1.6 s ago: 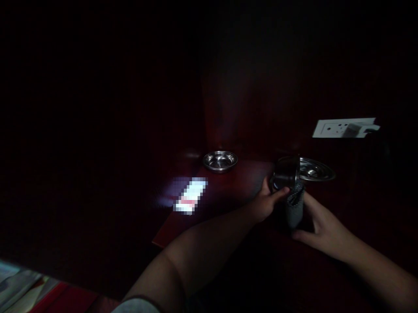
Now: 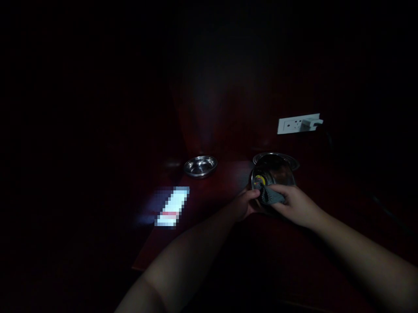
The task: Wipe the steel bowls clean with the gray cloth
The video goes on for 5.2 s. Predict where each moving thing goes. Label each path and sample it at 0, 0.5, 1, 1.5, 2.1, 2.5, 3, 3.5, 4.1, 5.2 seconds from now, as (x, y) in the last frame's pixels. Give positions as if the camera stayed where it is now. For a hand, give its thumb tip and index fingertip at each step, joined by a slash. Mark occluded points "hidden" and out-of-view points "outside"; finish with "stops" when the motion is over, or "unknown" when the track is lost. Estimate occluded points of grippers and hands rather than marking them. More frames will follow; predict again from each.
left hand: (260, 192)/(265, 184) (250, 180)/(268, 186) (251, 179)/(268, 184) (255, 183)/(266, 184) (254, 181)/(266, 182) (254, 182)/(265, 181) (253, 181)/(260, 177) (251, 179)/(261, 178) (254, 182)/(265, 181) (261, 190)/(260, 179)
right hand: (270, 200)/(263, 201) (273, 204)/(253, 193) (270, 205)/(262, 205) (268, 205)/(267, 207) (269, 203)/(263, 203) (269, 203)/(264, 201) (271, 206)/(256, 198) (270, 207)/(254, 192) (271, 202)/(254, 187) (270, 204)/(265, 205)

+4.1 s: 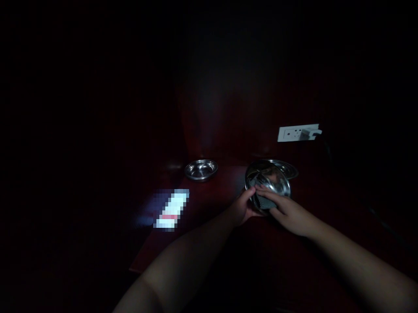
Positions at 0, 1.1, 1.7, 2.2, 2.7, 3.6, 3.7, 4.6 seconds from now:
steel bowl with yellow sticker: (267, 185) (269, 186) (272, 187) (272, 191) (274, 191) (273, 190) (274, 190) (269, 187)
left hand: (254, 188)/(265, 187) (260, 195)/(260, 185) (258, 190)/(265, 189) (259, 192)/(265, 190) stops
right hand: (270, 208)/(254, 192) (269, 210)/(264, 211) (264, 210)/(259, 209) (266, 210)/(266, 212) unknown

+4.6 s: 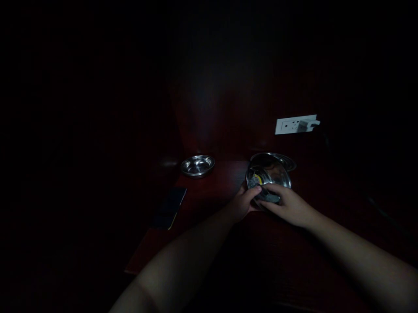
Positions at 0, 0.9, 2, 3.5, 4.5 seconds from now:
steel bowl with yellow sticker: (268, 181) (267, 180) (273, 185) (274, 184) (270, 194)
left hand: (259, 187)/(258, 178) (259, 187)/(258, 180) (258, 187)/(264, 181) (259, 186)/(263, 183) (236, 198)/(227, 203)

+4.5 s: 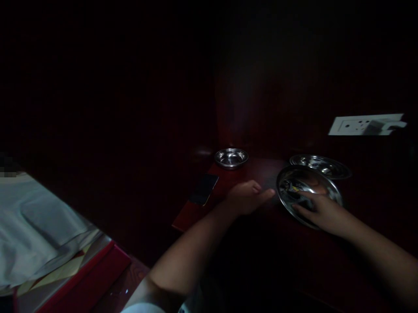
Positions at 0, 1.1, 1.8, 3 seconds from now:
gray cloth: (304, 201) (299, 199) (297, 198) (302, 182)
left hand: (270, 191)/(259, 194) (301, 192)/(284, 183) (290, 182)/(290, 178) unknown
right hand: (292, 205)/(287, 197) (293, 203)/(287, 194) (303, 205)/(293, 202) (314, 197)/(299, 183)

